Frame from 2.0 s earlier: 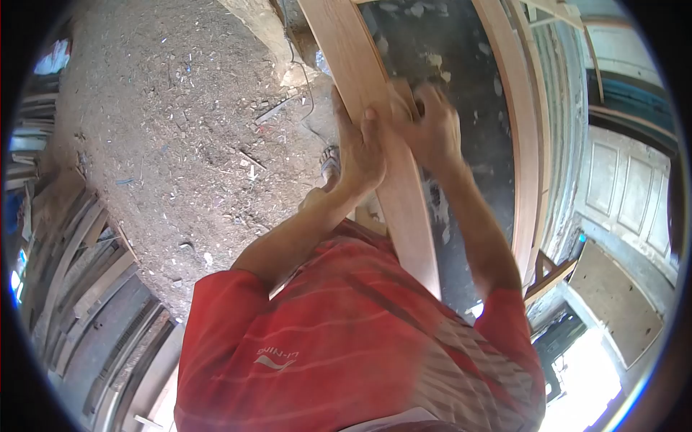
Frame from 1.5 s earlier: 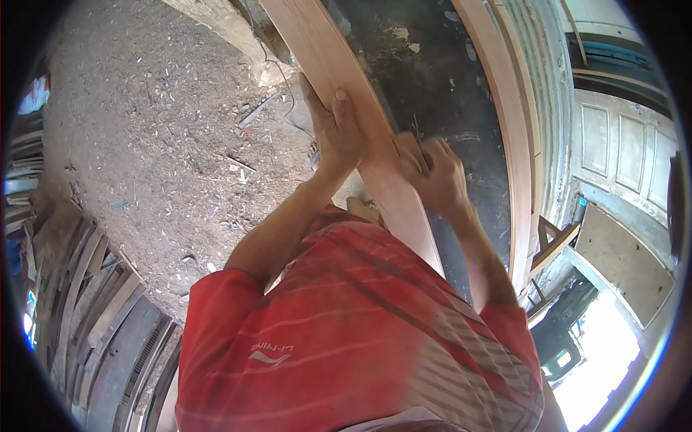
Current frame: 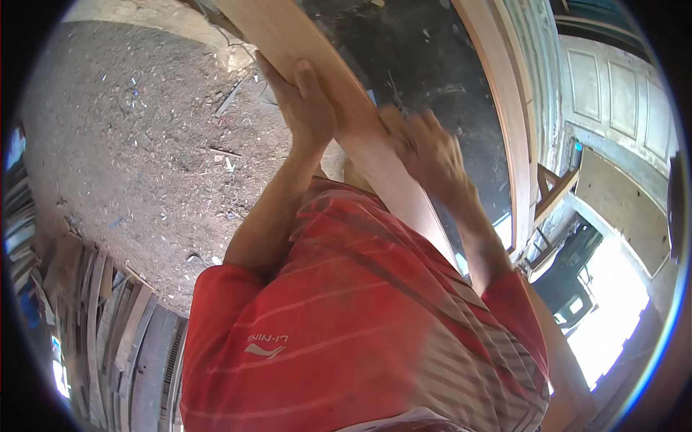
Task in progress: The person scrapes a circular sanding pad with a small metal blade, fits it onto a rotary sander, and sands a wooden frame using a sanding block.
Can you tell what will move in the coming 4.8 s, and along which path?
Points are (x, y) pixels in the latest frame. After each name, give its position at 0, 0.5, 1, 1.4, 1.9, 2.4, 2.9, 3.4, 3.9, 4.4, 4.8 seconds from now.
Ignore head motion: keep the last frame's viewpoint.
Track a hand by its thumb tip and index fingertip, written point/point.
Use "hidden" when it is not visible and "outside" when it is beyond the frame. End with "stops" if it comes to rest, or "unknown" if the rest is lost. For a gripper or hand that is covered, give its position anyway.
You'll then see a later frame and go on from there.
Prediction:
small wooden sanding block: (395, 125) (426, 183) (468, 268) (484, 268) (448, 208) (449, 224) (468, 275) (470, 279) (470, 282) (470, 280) (471, 287)
left hand: (303, 58)/(262, 52) (309, 57)/(265, 46) (472, 270)/(476, 259) (481, 275)/(477, 266) (444, 214)/(453, 201) (442, 229)/(454, 221) (464, 277)/(471, 273) (468, 281)/(472, 276) (468, 284)/(472, 279) (466, 282)/(472, 278) (469, 288)/(474, 284)
right hand: (394, 136)/(404, 126) (429, 191)/(429, 178) (458, 275)/(468, 276) (462, 283)/(485, 280) (457, 276)/(462, 275) (448, 294)/(449, 294) (462, 306)/(459, 309) (474, 295)/(471, 295) stops

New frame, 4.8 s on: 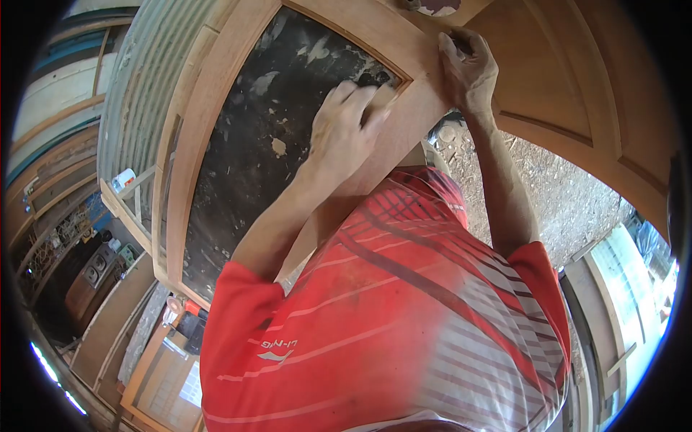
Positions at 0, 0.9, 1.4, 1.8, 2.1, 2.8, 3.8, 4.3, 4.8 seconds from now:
small wooden sanding block: (379, 100) (355, 127) (334, 156) (329, 164) (278, 183) stops
small metal blade with handle: outside outside outside outside outside (370, 104) (362, 113) (369, 126) (385, 99)
left hand: (383, 110)/(373, 91) (356, 142)/(346, 122) (337, 168)/(327, 149) (329, 179)/(322, 161) (280, 185)/(273, 174) stops
right hand: (440, 37)/(453, 32) (444, 37)/(455, 32) (444, 32)/(456, 30) (451, 40)/(458, 36) (423, 10)/outside (390, 107)/(380, 97) (377, 107)/(383, 97) (385, 125)/(386, 115) (407, 93)/(408, 85)

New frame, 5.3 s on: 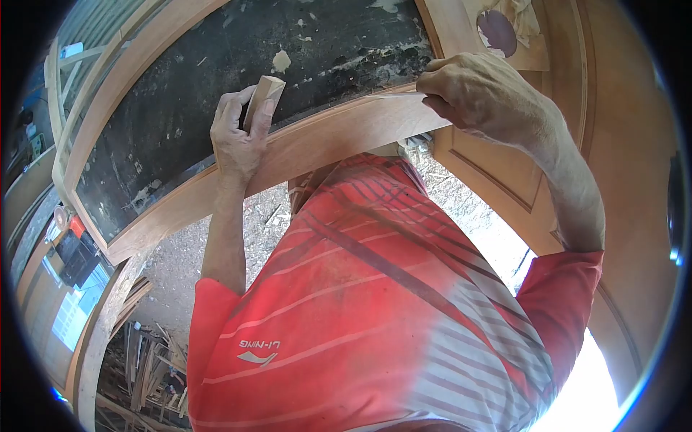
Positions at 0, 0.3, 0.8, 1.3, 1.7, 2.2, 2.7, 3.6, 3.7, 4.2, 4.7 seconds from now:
small wooden sanding block: (263, 100) (263, 102) (197, 138) (194, 171) (241, 147) (315, 111) (381, 87) (430, 74) (387, 83) (291, 116) (290, 117)
small metal blade with handle: (404, 95) (468, 73) (502, 51) (491, 45) (494, 55) hidden hidden hidden (496, 65) (402, 94) (393, 93)
left hand: (267, 101)/(259, 89) (268, 103)/(258, 89) (202, 146)/(196, 130) (197, 183)/(194, 164) (240, 158)/(237, 140) (314, 124)/(312, 102) (380, 98)/(377, 80) (427, 86)/(421, 68) (388, 94)/(382, 76) (292, 122)/(290, 104) (292, 122)/(289, 103)
right hand: (430, 99)/(435, 93) (498, 82)/(504, 79) (501, 66)/(504, 56) (496, 68)/(497, 64) (494, 67)/(498, 63) (499, 71)/(496, 75) (496, 73)/(494, 75) (497, 76)/(499, 72) (496, 75)/(499, 65) (427, 96)/(431, 91) (426, 86)/(422, 84)

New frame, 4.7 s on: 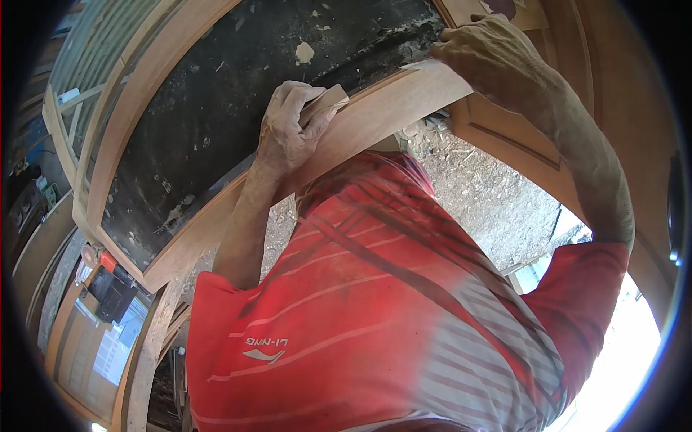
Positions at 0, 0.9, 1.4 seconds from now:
small wooden sanding block: (324, 104) (365, 80) (421, 54)
small metal blade with handle: (422, 65) (499, 29) hidden
left hand: (328, 108)/(322, 90) (368, 88)/(362, 71) (419, 63)/(415, 46)
right hand: (452, 54)/(447, 53) (504, 44)/(502, 31) (502, 47)/(501, 34)

